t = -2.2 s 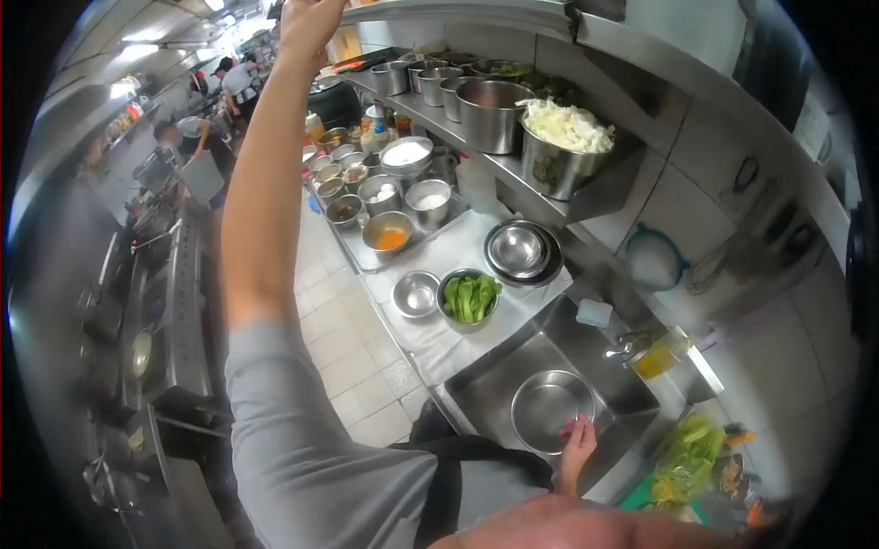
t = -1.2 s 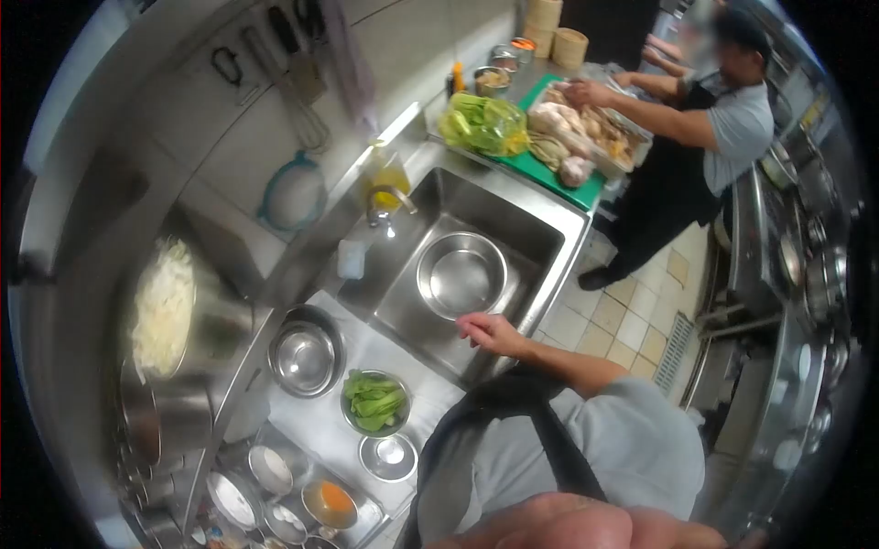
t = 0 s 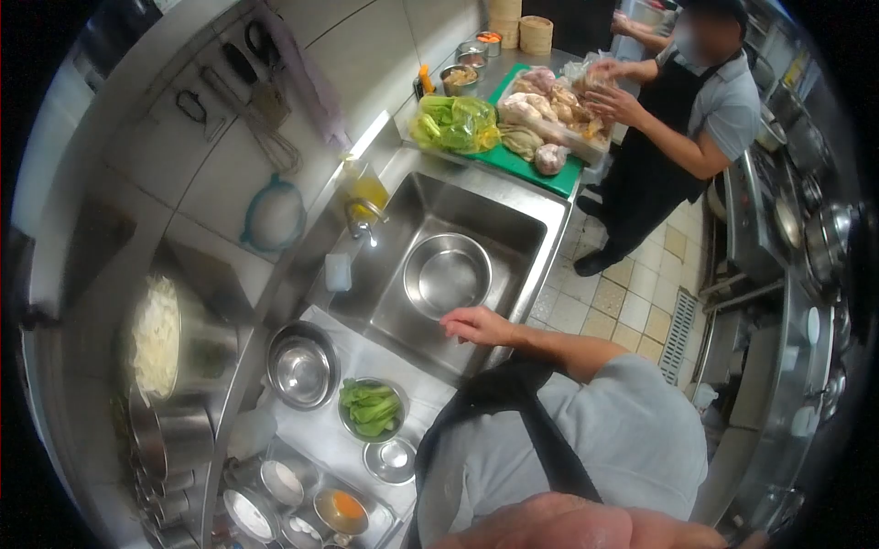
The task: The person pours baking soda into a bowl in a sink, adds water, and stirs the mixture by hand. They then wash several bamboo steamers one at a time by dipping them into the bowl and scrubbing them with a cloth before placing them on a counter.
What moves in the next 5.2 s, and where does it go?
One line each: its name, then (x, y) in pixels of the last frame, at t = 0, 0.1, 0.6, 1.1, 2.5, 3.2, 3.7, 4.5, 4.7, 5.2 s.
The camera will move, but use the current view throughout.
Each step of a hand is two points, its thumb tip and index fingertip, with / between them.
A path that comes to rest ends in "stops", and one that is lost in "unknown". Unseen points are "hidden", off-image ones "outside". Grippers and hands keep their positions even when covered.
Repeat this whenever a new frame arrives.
white baking soda tub: hidden hidden (227, 523) (449, 280) (473, 263) (473, 250) (474, 252) (474, 254) (481, 256) (470, 261)
yellow tub lid: hidden hidden (169, 529) (404, 300) (391, 327) (398, 386) (398, 383) (404, 389) (405, 394) (420, 310)
left hand: (244, 500)/(224, 509) (245, 500)/(223, 508) (277, 511)/(230, 499) (465, 310)/(378, 331) (399, 308)/(362, 311) (382, 382)/(378, 376) (383, 380)/(377, 374) (379, 391)/(387, 379) (389, 394)/(389, 383) (436, 300)/(385, 294)
right hand: (451, 328)/(442, 323) (449, 326)/(440, 322) (407, 340)/(382, 336) (470, 235)/(415, 283) (496, 235)/(468, 252) (488, 231)/(476, 242) (487, 236)/(478, 242) (489, 236)/(478, 245) (499, 237)/(484, 248) (495, 230)/(465, 251)

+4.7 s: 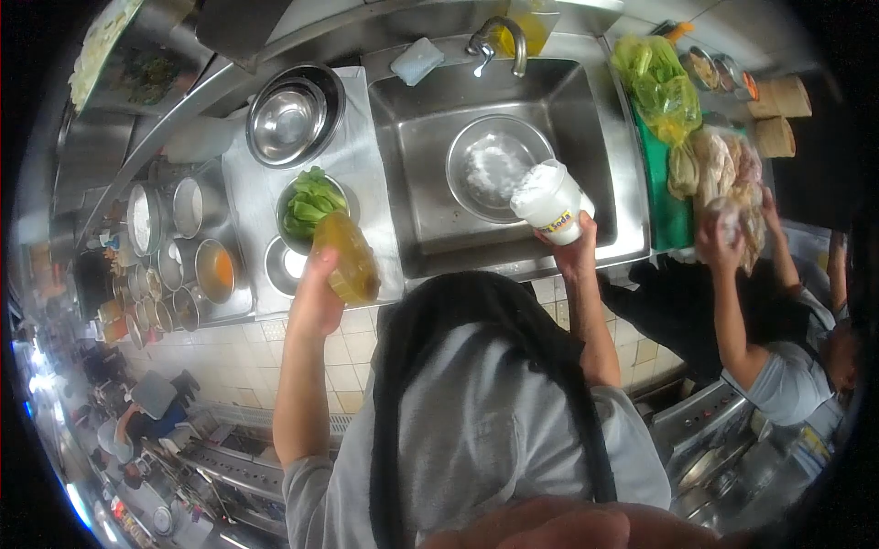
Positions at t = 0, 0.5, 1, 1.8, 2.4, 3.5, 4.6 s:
white baking soda tub: (552, 202) (543, 202) (514, 216) (274, 282) hidden hidden hidden
yellow tub lid: (347, 258) (451, 210) (477, 209) (213, 264) hidden hidden hidden
left hand: (329, 252)/(347, 225) (478, 227)/(435, 147) (506, 238)/(482, 152) (294, 355)/(249, 243) unknown
right hand: (585, 213)/(561, 198) (596, 214)/(549, 188) (545, 231)/(516, 176) (318, 378)/(283, 176) (301, 310)/(277, 247) (511, 226)/(508, 217) (580, 234)/(580, 226)

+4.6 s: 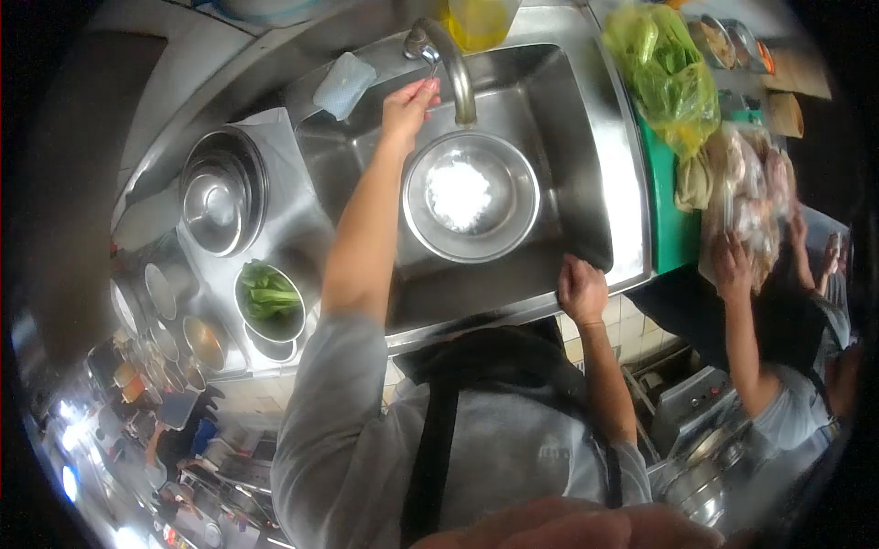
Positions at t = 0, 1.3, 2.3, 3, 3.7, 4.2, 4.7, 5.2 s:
left hand: (434, 81)/(437, 82) (442, 71)/(454, 50) (443, 61)/(442, 58) (488, 120)/(492, 116) (479, 204)/(478, 178) (481, 177)/(485, 161) (469, 184)/(474, 166) (467, 203)/(467, 188)

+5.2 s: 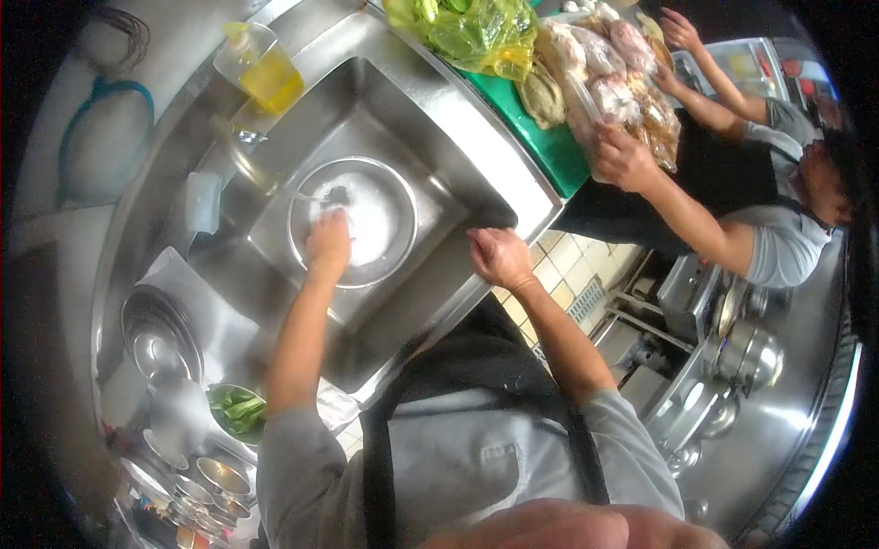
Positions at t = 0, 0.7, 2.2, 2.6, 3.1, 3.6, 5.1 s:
left hand: (356, 241)/(350, 228) (366, 215)/(354, 185) (312, 173)/(321, 150) (329, 176)/(331, 166) (325, 159)/(332, 159) (320, 173)/(332, 171) (294, 173)/(298, 155)
right hand: (477, 246)/(474, 236) (473, 247)/(470, 235) (477, 246)/(473, 236) (475, 248)/(471, 236) (474, 246)/(471, 236) (473, 245)/(470, 235) (303, 190)/(298, 183)

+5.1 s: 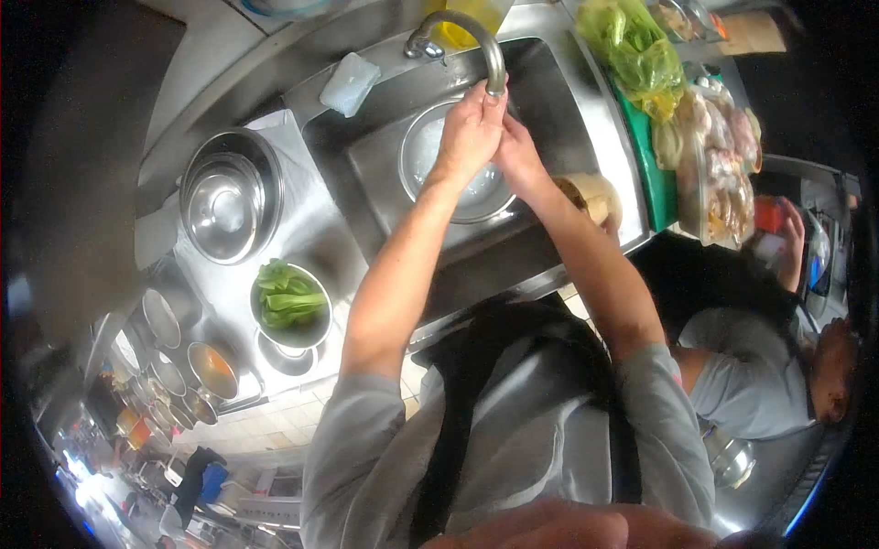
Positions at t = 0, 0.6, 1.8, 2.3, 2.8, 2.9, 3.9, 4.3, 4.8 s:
round bamboo steamer: (577, 200) (577, 200) (577, 200) (577, 200) (486, 225) (485, 227) (517, 256) (513, 243) (511, 210)
left hand: (501, 96)/(500, 85) (493, 96)/(474, 68) (495, 84)/(488, 73) (532, 171)/(534, 168) (472, 255)/(471, 253) (470, 250)/(469, 247) (458, 246)/(477, 238) (444, 234)/(476, 224) (432, 184)/(464, 174)
right hand: (485, 116)/(472, 110) (490, 89)/(463, 88) (560, 252)/(557, 242) stops

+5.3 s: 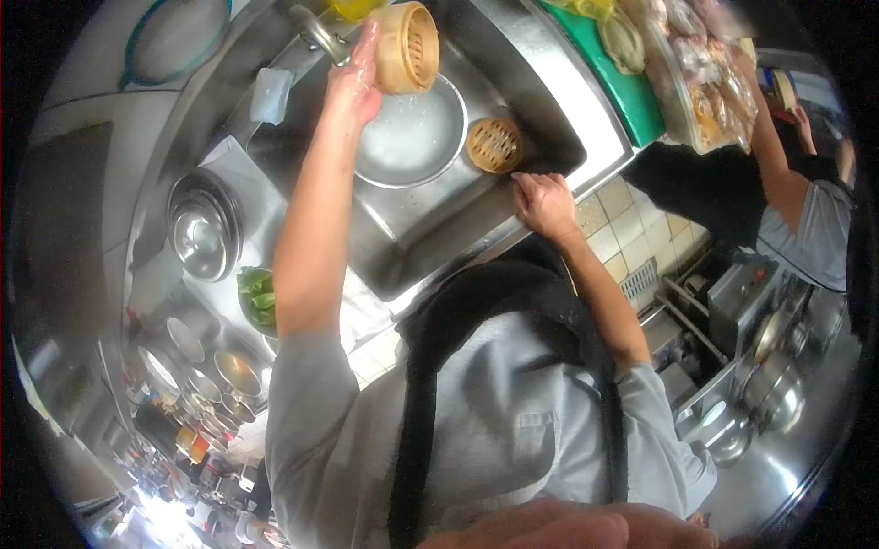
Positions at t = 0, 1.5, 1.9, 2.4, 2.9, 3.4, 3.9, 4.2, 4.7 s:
round bamboo steamer: (405, 48) (454, 91) (457, 90) (350, 44) (488, 112) (529, 145) (544, 134) (549, 136) (540, 143)
round bamboo steamer: (494, 144) (494, 144) (494, 144) (494, 144) hidden hidden hidden (488, 177) (436, 171)
left hand: (369, 27)/(378, 34) (412, 69)/(426, 64) (411, 80)/(431, 68) (338, 33)/(341, 27) (461, 129)/(477, 121) (495, 184)/(496, 164) (500, 169)/(504, 152) (495, 194)/(487, 189) (387, 145)/(402, 138)
right hand: (521, 189)/(519, 178) (531, 167)/(536, 138) (485, 119)/(467, 86) (444, 154)/(447, 109) (494, 161)/(506, 148) (524, 185)/(537, 177) (537, 171)/(548, 166) (545, 167)/(557, 168) (544, 166)/(552, 168)

